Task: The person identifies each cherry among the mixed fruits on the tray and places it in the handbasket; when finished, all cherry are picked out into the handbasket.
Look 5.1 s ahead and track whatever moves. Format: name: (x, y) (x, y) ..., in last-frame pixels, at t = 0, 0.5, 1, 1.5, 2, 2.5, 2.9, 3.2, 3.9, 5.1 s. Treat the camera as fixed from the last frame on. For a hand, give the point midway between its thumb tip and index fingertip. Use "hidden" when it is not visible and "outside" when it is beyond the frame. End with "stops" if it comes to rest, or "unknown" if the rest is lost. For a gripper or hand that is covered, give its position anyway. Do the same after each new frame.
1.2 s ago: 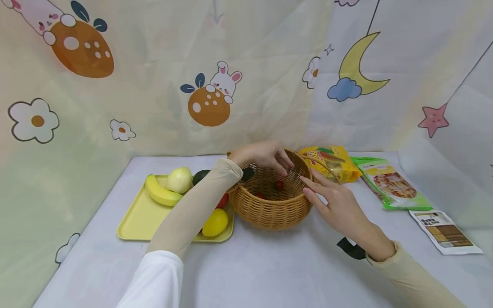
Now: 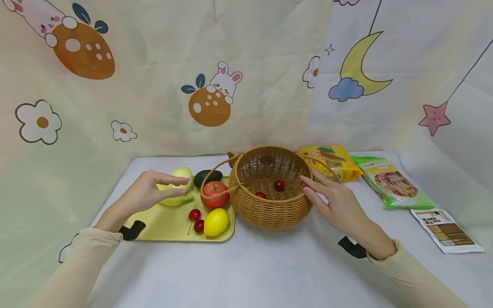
bright red cherry: (195, 215) (195, 215) (195, 215) (196, 215) (196, 215) (196, 215) (190, 213) (183, 207) (205, 172) (287, 166)
left hand: (188, 188) (168, 218) (193, 213) (197, 217) (198, 216) (198, 215) (193, 214) (185, 210) (206, 174) (291, 167)

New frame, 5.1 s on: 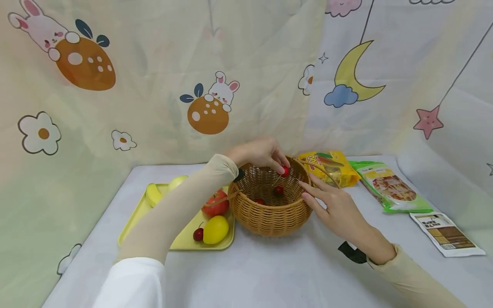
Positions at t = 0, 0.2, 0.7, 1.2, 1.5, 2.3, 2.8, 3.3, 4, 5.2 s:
bright red cherry: (285, 171) (289, 178) (285, 181) (282, 184) (285, 193) hidden hidden hidden hidden hidden
left hand: (290, 172) (293, 177) (290, 180) (287, 184) (287, 183) (288, 182) (291, 177) (285, 156) (207, 190) (201, 236)

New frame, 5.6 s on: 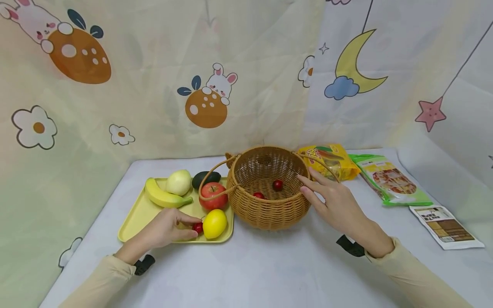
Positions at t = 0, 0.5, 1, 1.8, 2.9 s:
dark red cherry: (198, 228) (193, 224) (179, 195) (252, 159) (279, 173)
left hand: (200, 230) (194, 227) (180, 198) (253, 160) (283, 175)

